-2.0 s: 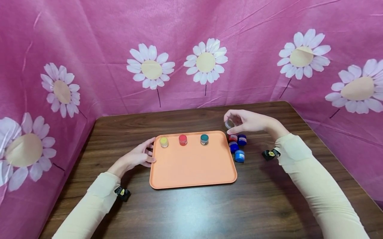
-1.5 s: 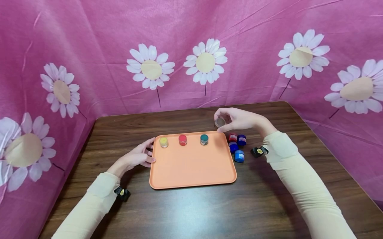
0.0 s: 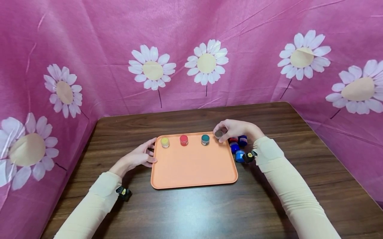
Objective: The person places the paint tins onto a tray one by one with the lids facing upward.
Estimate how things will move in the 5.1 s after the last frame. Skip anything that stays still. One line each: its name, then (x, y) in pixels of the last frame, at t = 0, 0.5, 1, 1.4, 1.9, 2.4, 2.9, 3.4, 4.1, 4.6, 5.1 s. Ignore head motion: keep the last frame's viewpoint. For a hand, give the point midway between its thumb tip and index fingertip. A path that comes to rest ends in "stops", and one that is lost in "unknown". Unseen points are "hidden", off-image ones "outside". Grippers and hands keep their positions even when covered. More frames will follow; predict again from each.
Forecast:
right hand: (221, 138) (222, 140) (221, 139) (221, 138) (225, 130) (243, 149) (248, 160) (244, 164) stops

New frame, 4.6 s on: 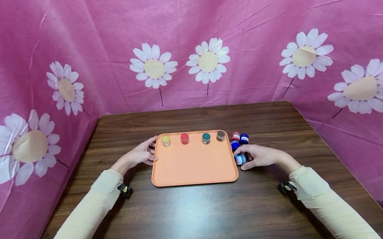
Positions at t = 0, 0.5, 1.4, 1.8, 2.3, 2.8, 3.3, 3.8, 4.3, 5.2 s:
light blue paint tin: (241, 159) (240, 159) (234, 155) (227, 152) (210, 152) (188, 154) (174, 154) (167, 156) stops
right hand: (243, 164) (243, 164) (237, 159) (229, 156) (213, 156) (189, 159) (177, 160) (170, 161) stops

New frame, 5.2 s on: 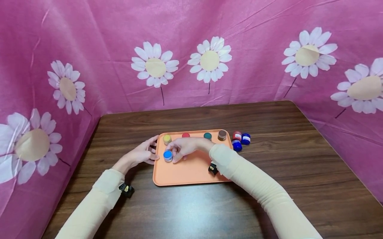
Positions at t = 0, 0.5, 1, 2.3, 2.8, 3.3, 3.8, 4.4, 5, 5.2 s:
red paint tin: (237, 136) (237, 136) (237, 136) (237, 136) (236, 135) (235, 134) (235, 134) (234, 133) (231, 128) (228, 129)
right hand: (172, 160) (180, 156) (198, 151) (238, 132) (236, 136) (234, 138) (235, 138) (235, 135) (231, 129) (227, 132)

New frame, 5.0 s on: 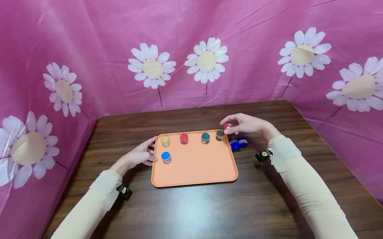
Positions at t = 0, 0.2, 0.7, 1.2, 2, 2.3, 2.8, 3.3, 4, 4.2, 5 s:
red paint tin: (228, 128) (225, 129) (214, 141) (206, 149) (192, 155) (189, 154) (187, 154) (185, 154) stops
right hand: (228, 129) (225, 132) (215, 148) (206, 157) (192, 161) (190, 161) (188, 162) stops

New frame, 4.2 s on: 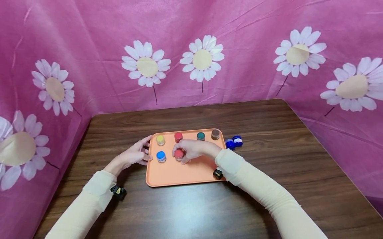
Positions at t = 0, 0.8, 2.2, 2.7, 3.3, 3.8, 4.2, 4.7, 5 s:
dark blue paint tin: (238, 141) (238, 141) (238, 141) (236, 139) (237, 140) (237, 140) (237, 139) (236, 134) (231, 136)
right hand: (180, 162) (181, 161) (239, 142) (237, 145) (237, 145) (237, 145) (237, 145) (236, 138) (232, 140)

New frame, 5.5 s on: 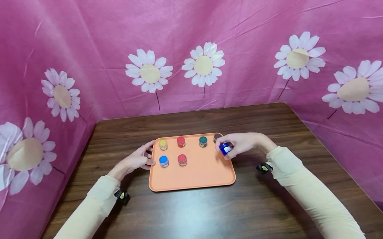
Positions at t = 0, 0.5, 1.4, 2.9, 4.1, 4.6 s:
dark blue paint tin: (226, 149) (213, 155) (205, 156) stops
right hand: (227, 157) (214, 164) (205, 163) stops

